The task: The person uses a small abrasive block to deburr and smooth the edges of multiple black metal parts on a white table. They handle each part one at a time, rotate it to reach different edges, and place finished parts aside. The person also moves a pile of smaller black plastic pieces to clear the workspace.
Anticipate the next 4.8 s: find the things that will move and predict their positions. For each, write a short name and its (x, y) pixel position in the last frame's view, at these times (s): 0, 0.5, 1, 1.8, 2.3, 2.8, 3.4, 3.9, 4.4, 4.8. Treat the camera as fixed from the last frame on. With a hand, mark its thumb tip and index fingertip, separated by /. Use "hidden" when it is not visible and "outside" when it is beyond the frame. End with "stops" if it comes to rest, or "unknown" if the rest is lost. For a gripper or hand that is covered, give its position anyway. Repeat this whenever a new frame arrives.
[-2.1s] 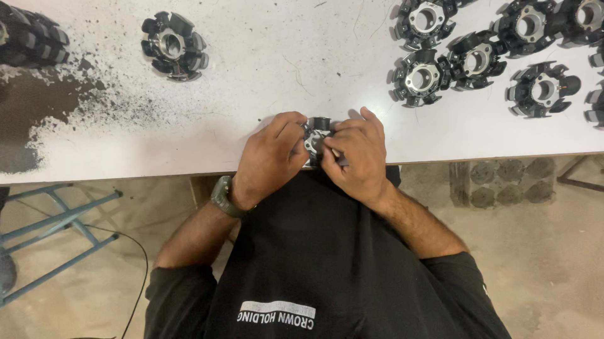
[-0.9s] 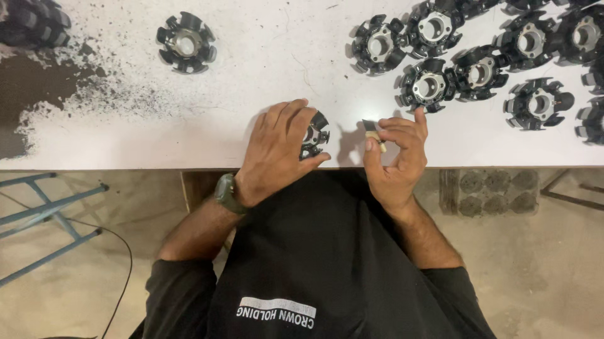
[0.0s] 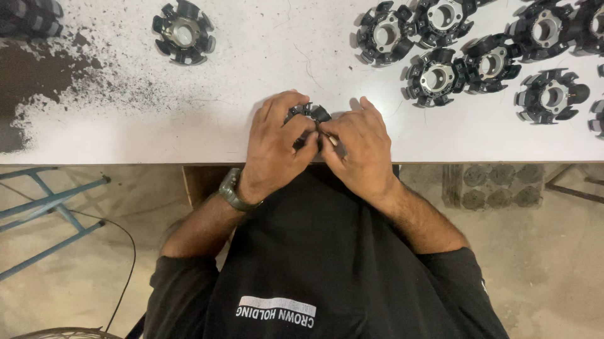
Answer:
black metal stator ring: (305, 131) (307, 128) (307, 130) (306, 125) (307, 126) (315, 136) (317, 137) stops
small abrasive block: (332, 140) (332, 142) (344, 139) (338, 135) (337, 132) (341, 138) (335, 154) (332, 154) (337, 154) (336, 154)
left hand: (312, 134)/(309, 125) (308, 128)/(303, 124) (303, 129)/(292, 117) (297, 114)/(299, 106) (294, 114)/(298, 107) (300, 127)/(299, 120) (304, 132)/(302, 124) (304, 132)/(301, 125) (302, 140)/(302, 132) (304, 141)/(303, 131)
right hand: (325, 136)/(327, 126) (325, 137)/(327, 129) (334, 133)/(338, 125) (328, 129)/(333, 123) (327, 130)/(332, 122) (330, 131)/(334, 123) (325, 147)/(329, 141) stops

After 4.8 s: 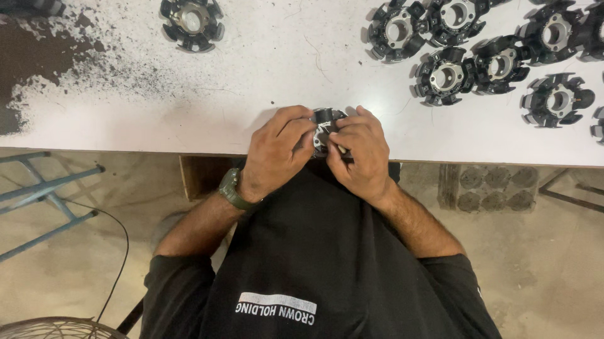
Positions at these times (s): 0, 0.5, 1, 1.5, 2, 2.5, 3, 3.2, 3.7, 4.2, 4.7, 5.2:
black metal stator ring: (326, 133) (327, 134) (324, 135) (316, 135) (314, 138) (393, 124) (399, 85) (394, 75) stops
black metal stator ring: (191, 21) (191, 21) (191, 21) (191, 21) (191, 21) (192, 11) (299, 117) (299, 115) (305, 122) stops
small abrasive block: (342, 150) (339, 154) hidden hidden hidden (417, 127) (408, 85) (348, 116) (329, 136) (331, 135) stops
black metal stator ring: (444, 76) (444, 76) (444, 76) (444, 76) (444, 76) (444, 76) (453, 49) stops
left hand: (310, 136)/(309, 126) (307, 137)/(306, 131) (304, 137)/(306, 131) (303, 136)/(305, 127) (303, 135)/(304, 125) (233, 27)/outside (318, 140)/(303, 103) (294, 119)/(284, 116) (310, 128)/(307, 111) (306, 124)/(305, 117) (314, 126)/(311, 118) (309, 123)/(305, 119)
right hand: (330, 141)/(335, 137) (326, 145)/(331, 141) (326, 146)/(330, 142) (326, 138)/(324, 134) (325, 136)/(324, 132) (402, 115)/(408, 113) (400, 84)/(406, 81) (350, 117)/(356, 112) (324, 134)/(331, 126) stops

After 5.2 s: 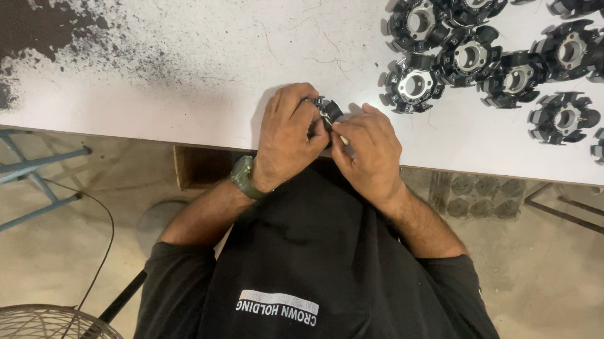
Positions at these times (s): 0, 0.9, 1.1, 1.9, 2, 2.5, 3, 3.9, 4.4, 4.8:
black metal stator ring: (318, 121) (319, 122) (317, 122) (326, 128) (327, 129) (352, 130) (441, 100) (476, 71) stops
black metal stator ring: hidden hidden hidden hidden hidden hidden outside (343, 136) stops
black metal stator ring: hidden hidden hidden hidden hidden hidden outside (162, 21) stops
black metal stator ring: hidden hidden hidden hidden hidden hidden outside (175, 37) stops
small abrasive block: (343, 138) (347, 132) (347, 133) (341, 143) (342, 147) (368, 139) (461, 106) (406, 137) (359, 153) (357, 150)
left hand: (316, 122)/(314, 117) (314, 116)/(313, 100) (308, 110)/(310, 104) (308, 125)/(310, 118) (306, 126)/(308, 119) (295, 124)/(291, 114) outside (336, 172)/(371, 103) (333, 139)/(333, 125) (335, 141)/(335, 133)
right hand: (334, 133)/(336, 126) (338, 126)/(345, 120) (337, 126)/(343, 121) (330, 135)/(335, 131) (330, 137)/(336, 133) (359, 129)/(364, 126) (449, 97)/(455, 93) (403, 142)/(420, 136) (351, 146)/(357, 139) (348, 144)/(355, 135)

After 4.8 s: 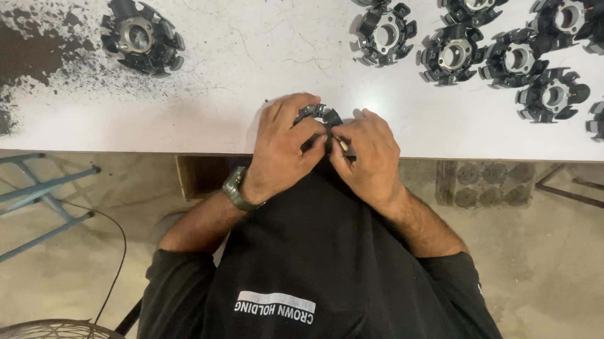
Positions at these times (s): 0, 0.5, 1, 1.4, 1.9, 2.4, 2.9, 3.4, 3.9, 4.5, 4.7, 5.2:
black metal stator ring: (316, 130) (316, 128) (316, 129) (317, 128) (315, 128) (318, 132) (319, 133) (319, 135) (323, 132) (427, 91) (429, 94) (433, 96)
black metal stator ring: (140, 37) (140, 37) (140, 37) (140, 37) (140, 37) (140, 37) (140, 37) (140, 37) (140, 37) (208, 73) (296, 125) (306, 133)
small abrasive block: (343, 145) (346, 150) (342, 144) (356, 135) (346, 131) (346, 132) (339, 150) (338, 152) (385, 124) (444, 89) (437, 94) (337, 150)
left hand: (321, 138)/(319, 130) (318, 130)/(313, 125) (311, 126)/(306, 122) (312, 130)/(304, 116) (310, 122)/(313, 108) (309, 132)/(313, 120) (307, 130)/(306, 120) (304, 135)/(302, 127) (307, 143)/(308, 135) (218, 94)/(223, 20) (276, 136)/(338, 101) (307, 138)/(303, 125)
right hand: (334, 140)/(339, 130) (334, 140)/(339, 132) (333, 136)/(335, 129) (346, 130)/(353, 122) (335, 125)/(341, 118) (335, 128)/(341, 120) (326, 142)/(331, 136) (329, 143)/(332, 138) (332, 137)/(332, 134) (436, 83)/(446, 80) (435, 99)/(446, 96) (332, 150)/(339, 143)

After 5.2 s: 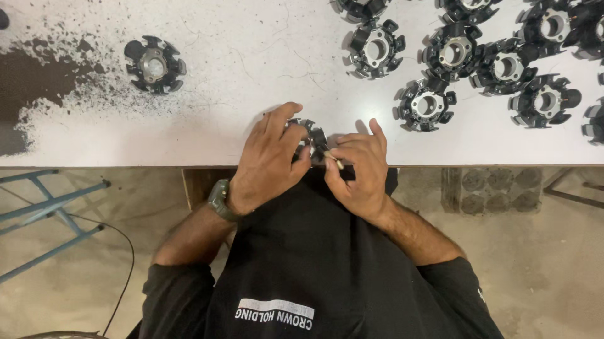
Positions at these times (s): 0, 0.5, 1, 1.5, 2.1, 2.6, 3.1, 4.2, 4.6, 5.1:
black metal stator ring: (304, 144) (308, 149) (311, 151) (315, 147) (316, 144) (314, 146) (315, 143) (325, 146) (325, 143) (379, 83)
black metal stator ring: (154, 65) (154, 65) (154, 65) (154, 65) (154, 65) (154, 65) (154, 65) (154, 65) (154, 65) (230, 97)
small abrasive block: (335, 160) (334, 163) (337, 167) (342, 169) (343, 163) (345, 154) (344, 149) (341, 162) (363, 128) (393, 83)
left hand: (306, 149)/(301, 136) (306, 154)/(304, 146) (313, 159)/(311, 152) (313, 148)/(310, 145) (314, 145)/(312, 141) (316, 149)/(308, 135) (310, 135)/(314, 125) (306, 144)/(306, 139) (298, 142)/(297, 138) (258, 114)/(235, 48)
right hand: (331, 160)/(337, 153) (327, 158)/(328, 149) (331, 161)/(330, 154) (332, 161)/(335, 155) (333, 154)/(332, 149) (335, 148)/(338, 141) (334, 145)/(339, 138) (332, 153)/(334, 150) (337, 144)/(335, 139) (388, 78)/(389, 72)

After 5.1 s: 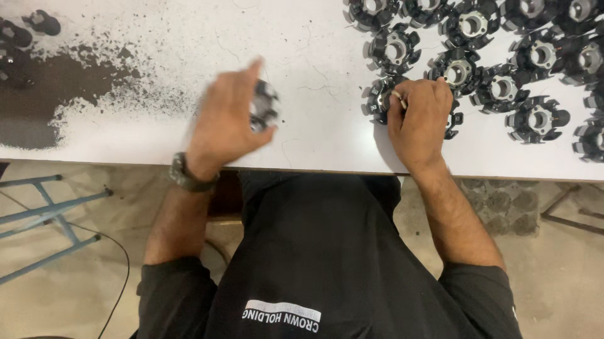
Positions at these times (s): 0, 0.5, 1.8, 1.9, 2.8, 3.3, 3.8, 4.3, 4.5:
black metal stator ring: (253, 105) (311, 141) (314, 141) (315, 141) (312, 141) (315, 142) (316, 144) (322, 146) (321, 149)
small abrasive block: (401, 101) (354, 147) (338, 158) (337, 159) (344, 151) (341, 148) (343, 149) (336, 157) (334, 160)
left hand: (275, 124)/(261, 63) (316, 152)/(321, 137) (315, 142)/(311, 141) (315, 142)/(311, 141) (305, 138)/(295, 129) (312, 138)/(308, 124) (311, 137)/(314, 127) (306, 146)/(306, 141) (306, 149)/(308, 141)
right hand: (396, 96)/(397, 91) (355, 152)/(363, 146) (331, 152)/(331, 145) (331, 153)/(329, 146) (337, 147)/(338, 139) (334, 145)/(337, 136) (334, 146)/(336, 136) (328, 152)/(330, 144) (326, 155)/(328, 148)

